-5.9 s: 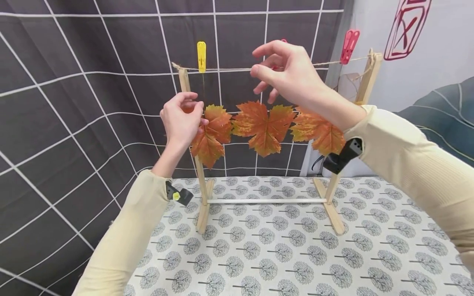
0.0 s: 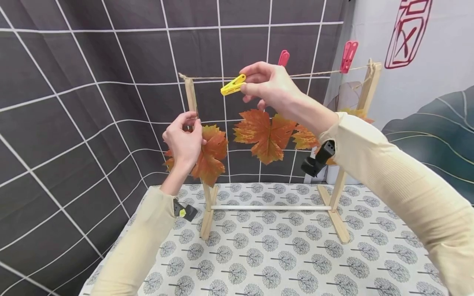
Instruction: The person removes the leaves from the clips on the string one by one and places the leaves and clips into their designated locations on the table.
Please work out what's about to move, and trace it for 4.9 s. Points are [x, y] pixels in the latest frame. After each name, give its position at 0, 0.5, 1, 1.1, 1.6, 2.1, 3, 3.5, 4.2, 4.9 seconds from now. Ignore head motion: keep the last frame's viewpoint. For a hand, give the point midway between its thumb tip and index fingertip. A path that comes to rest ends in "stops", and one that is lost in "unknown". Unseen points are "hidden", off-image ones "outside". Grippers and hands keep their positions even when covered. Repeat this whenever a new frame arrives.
orange maple leaf: hidden [205, 162] [205, 170] [204, 172] [199, 187] [198, 203] [192, 226] [188, 235] [190, 246] [190, 252]
yellow clothespin: hidden [242, 93] [252, 99] [253, 101] [266, 110] [278, 125] [311, 158] [323, 175] [333, 198] [337, 215]

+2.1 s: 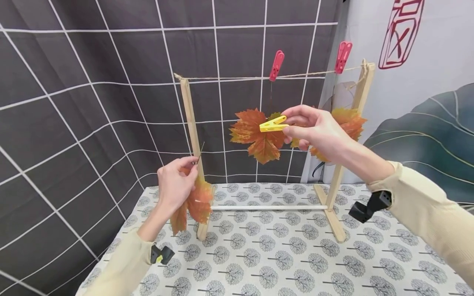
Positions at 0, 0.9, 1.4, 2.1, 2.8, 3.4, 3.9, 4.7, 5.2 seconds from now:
orange maple leaf: [195, 203] [188, 226] [187, 236] [190, 247] [189, 252] [192, 258] [190, 261] [187, 260] [186, 260]
yellow clothespin: [274, 125] [307, 157] [320, 174] [331, 197] [333, 214] [329, 225] [326, 233] [324, 239] [323, 242]
left hand: [199, 163] [200, 187] [199, 196] [204, 209] [206, 215] [213, 224] [216, 230] [219, 237] [220, 240]
right hand: [286, 123] [319, 159] [331, 176] [341, 200] [344, 217] [339, 229] [336, 235] [333, 240] [332, 243]

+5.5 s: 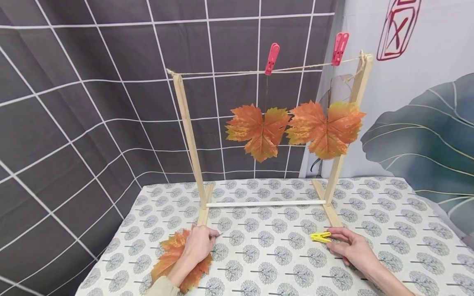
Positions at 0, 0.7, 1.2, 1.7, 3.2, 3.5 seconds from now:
left hand: [219, 239] [219, 239] [224, 221] [232, 182] [248, 111] [252, 106]
right hand: [331, 239] [331, 239] [335, 226] [323, 197] [310, 101] [306, 79]

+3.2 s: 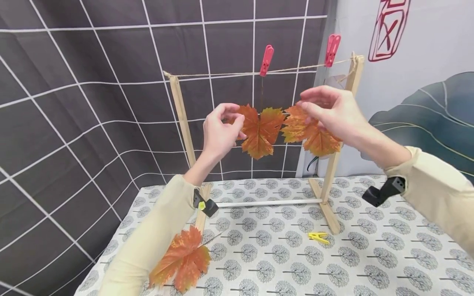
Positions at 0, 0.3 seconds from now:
right hand: [304, 102] [300, 80]

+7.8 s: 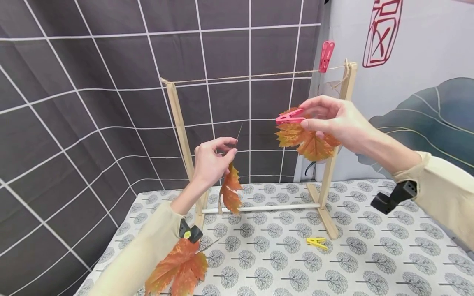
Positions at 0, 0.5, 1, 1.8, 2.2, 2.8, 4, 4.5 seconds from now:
orange maple leaf: [230, 190] [219, 204] [210, 218] [188, 242] [184, 247] [181, 256] [177, 267] [176, 266]
red clothespin: [290, 118] [300, 135] [304, 157] [315, 183] [315, 198] [320, 212] [317, 242] [316, 249]
left hand: [239, 146] [232, 159] [227, 174] [216, 193] [213, 199] [208, 211] [206, 234] [208, 238]
right hand: [304, 116] [312, 135] [318, 159] [327, 186] [328, 200] [333, 215] [328, 244] [327, 252]

